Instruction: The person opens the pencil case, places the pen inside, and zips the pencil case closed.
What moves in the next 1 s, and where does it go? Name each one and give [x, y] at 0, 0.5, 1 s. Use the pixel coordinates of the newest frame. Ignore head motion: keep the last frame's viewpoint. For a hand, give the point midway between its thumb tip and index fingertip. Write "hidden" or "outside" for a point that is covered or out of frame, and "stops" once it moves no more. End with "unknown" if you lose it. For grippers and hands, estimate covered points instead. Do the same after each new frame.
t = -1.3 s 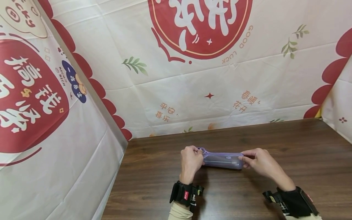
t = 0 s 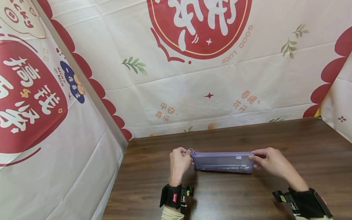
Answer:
purple mesh pencil case: [222, 162] [221, 167] [219, 171]
right hand: [255, 158] [253, 161] [248, 160]

